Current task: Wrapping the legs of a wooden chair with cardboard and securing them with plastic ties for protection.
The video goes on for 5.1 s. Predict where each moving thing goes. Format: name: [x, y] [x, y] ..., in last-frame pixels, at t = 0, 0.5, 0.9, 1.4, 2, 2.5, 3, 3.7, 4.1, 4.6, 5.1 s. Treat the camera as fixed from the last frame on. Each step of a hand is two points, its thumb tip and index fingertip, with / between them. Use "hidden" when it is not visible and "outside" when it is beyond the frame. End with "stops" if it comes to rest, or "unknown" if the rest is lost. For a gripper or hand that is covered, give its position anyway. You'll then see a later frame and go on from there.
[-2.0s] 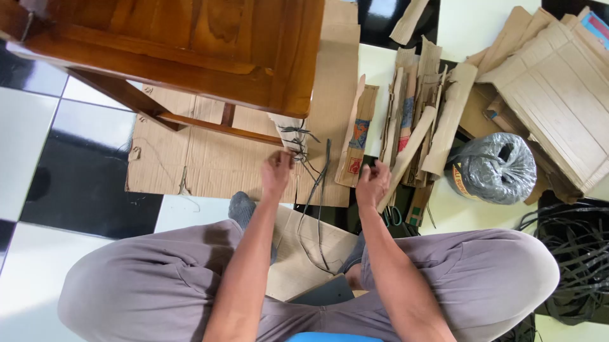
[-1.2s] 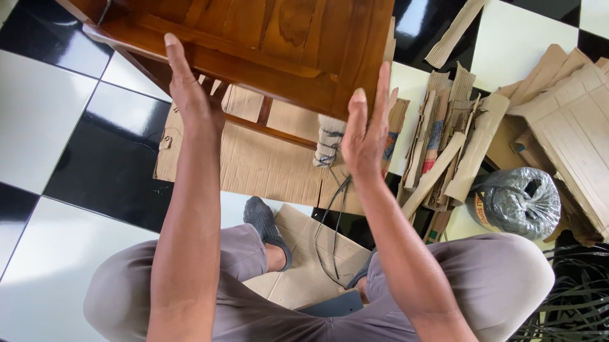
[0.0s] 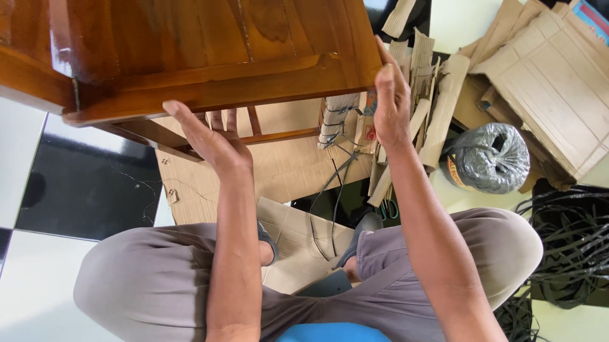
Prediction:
varnished wooden chair: [195, 57] [213, 58] stops
long narrow folded cardboard strip: [411, 128] [411, 128] [411, 128] [411, 128] [419, 147] [393, 152] [316, 160] [257, 148] [260, 142] [260, 138] [260, 134]
black plastic tie: [315, 199] [315, 199] [348, 185] [358, 201] [352, 210] [326, 221] stops
left hand: [175, 117]/[176, 94] [334, 177]/[324, 168] [329, 209]/[327, 195] [344, 207]/[346, 205] [346, 204]/[350, 201] [352, 182]/[350, 170] [286, 169]/[286, 166] [235, 158]/[233, 151] [232, 150]/[233, 138] [256, 145]/[247, 132] [303, 169]/[306, 161]
right hand: [387, 75]/[379, 41] [380, 173]/[372, 175] [338, 214]/[340, 212] [349, 219]/[348, 216] [380, 189]/[389, 190] [324, 191]/[337, 183] [306, 175]/[309, 171] [306, 149]/[307, 143] [307, 143]/[296, 132] [307, 144]/[297, 130] [357, 186]/[361, 188]

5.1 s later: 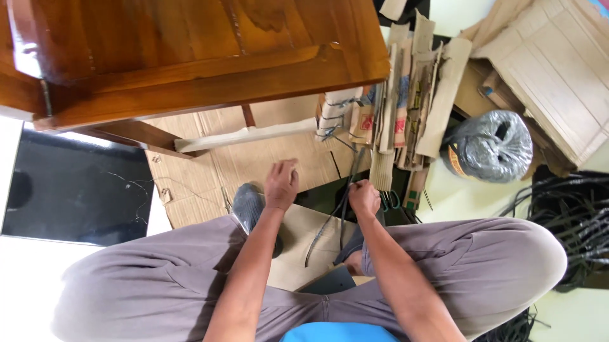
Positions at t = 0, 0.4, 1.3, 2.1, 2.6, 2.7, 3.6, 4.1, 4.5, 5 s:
black plastic tie: [339, 204] [338, 199] [345, 182] [315, 174] [311, 174] [310, 175] [315, 190] [308, 168] [306, 162] [305, 137]
left hand: [295, 171]/[298, 163] [320, 193]/[322, 189] [315, 209]/[319, 204] [314, 167]/[322, 165] [319, 169]/[323, 173] [310, 164]/[316, 169] [297, 132]/[297, 109] [295, 131]/[289, 125] [298, 115]/[290, 122] [296, 115]/[287, 119]
right hand: [352, 185]/[356, 187] [345, 191]/[346, 192] [367, 174]/[362, 176] [324, 180]/[320, 188] [312, 180]/[310, 178] [309, 183]/[307, 183] [311, 173]/[311, 172] [305, 138]/[304, 130] [302, 137]/[301, 128] [307, 135]/[298, 138]

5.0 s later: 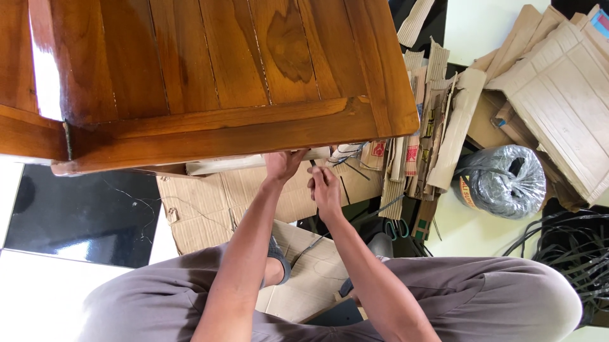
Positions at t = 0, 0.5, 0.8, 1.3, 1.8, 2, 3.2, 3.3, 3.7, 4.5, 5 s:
black plastic tie: [315, 171] [317, 179] [313, 154] [312, 153] [311, 153] [311, 156] [311, 159] [311, 159] [312, 160] stops
left hand: [306, 146]/[296, 149] [310, 151]/[302, 156] [307, 155]/[301, 160] [310, 153]/[304, 156] [307, 151]/[302, 155] [306, 149]/[299, 154] [311, 147]/[297, 151] [311, 149]/[297, 151] [309, 151]/[297, 145] [308, 150]/[296, 146] [313, 149]/[302, 148]
right hand: [316, 169]/[308, 171] [314, 125]/[308, 126] [310, 119]/[307, 115] [309, 131]/[306, 121] [318, 169]/[316, 162] [312, 162]/[314, 157] [305, 165]/[306, 164] [306, 165]/[306, 165] [305, 165]/[311, 167] [315, 166]/[316, 167] [322, 174]/[319, 169]

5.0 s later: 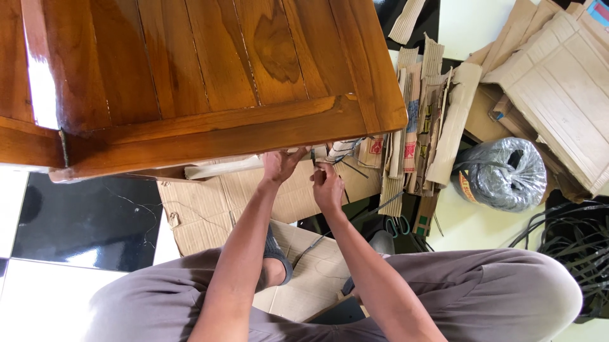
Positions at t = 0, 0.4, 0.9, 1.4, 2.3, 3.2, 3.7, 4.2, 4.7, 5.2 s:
left hand: [309, 148]/[297, 147] [310, 154]/[309, 153] [311, 157]/[312, 156] [309, 160]/[311, 157] [307, 155]/[310, 151] [305, 147]/[303, 149] [293, 143]/[291, 143] [300, 147]/[298, 150] [311, 162]/[310, 163] [305, 159]/[314, 151]
right hand: [319, 172]/[316, 167] [315, 169]/[312, 167] [312, 167]/[305, 163] [316, 159]/[317, 157] [308, 163]/[309, 159] [320, 160]/[317, 158] [323, 169]/[316, 163] [317, 173]/[315, 168] [310, 159]/[308, 153] [310, 157]/[312, 156]

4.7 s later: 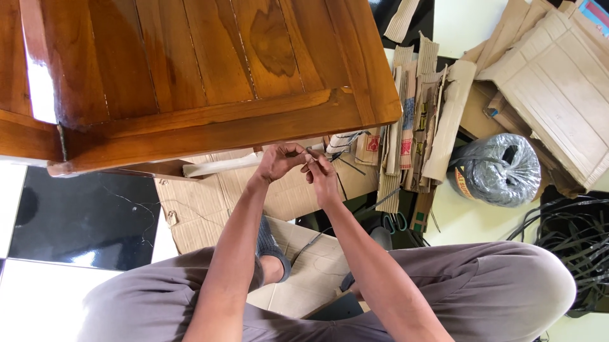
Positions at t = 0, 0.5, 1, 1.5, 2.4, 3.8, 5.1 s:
black plastic tie: [324, 232] [324, 232] [324, 232] [324, 232] [324, 232] [323, 227] [317, 209]
left hand: [309, 160]/[308, 161] [303, 156]/[313, 148] [303, 155]/[305, 150] [303, 152]/[306, 148] [304, 152]/[307, 150] [311, 159]/[300, 147] [318, 199]/[317, 196]
right hand: [308, 157]/[306, 151] [308, 155]/[310, 154] [311, 150]/[315, 152] [307, 154]/[308, 148] [306, 156]/[307, 152] [323, 210]/[324, 210] [317, 205]/[315, 203]

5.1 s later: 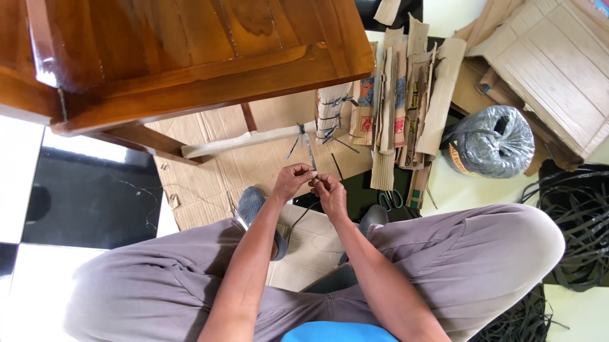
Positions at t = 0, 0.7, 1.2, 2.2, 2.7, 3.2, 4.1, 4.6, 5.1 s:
long narrow folded cardboard strip: [249, 139] [249, 139] [252, 132] [244, 129] [245, 127] [245, 131] [249, 129] [243, 128] [242, 129]
black plastic tie: [314, 181] [292, 195] [276, 166] [266, 147] [273, 129] [277, 134] [266, 128] [262, 132] [261, 126]
left hand: [316, 175]/[315, 173] [264, 133]/[263, 134] [262, 122]/[261, 117] [259, 121]/[253, 122] [259, 123]/[260, 123] [261, 125]/[260, 127] [263, 124]/[260, 128] [262, 120]/[258, 128] [268, 129]/[268, 124]
right hand: [314, 181]/[313, 180] [288, 185]/[290, 186] [275, 145]/[275, 138] [268, 145]/[266, 145] [268, 112]/[267, 116] [277, 102]/[269, 112] [270, 141]/[269, 142] [269, 155]/[266, 153] [263, 140]/[259, 136]

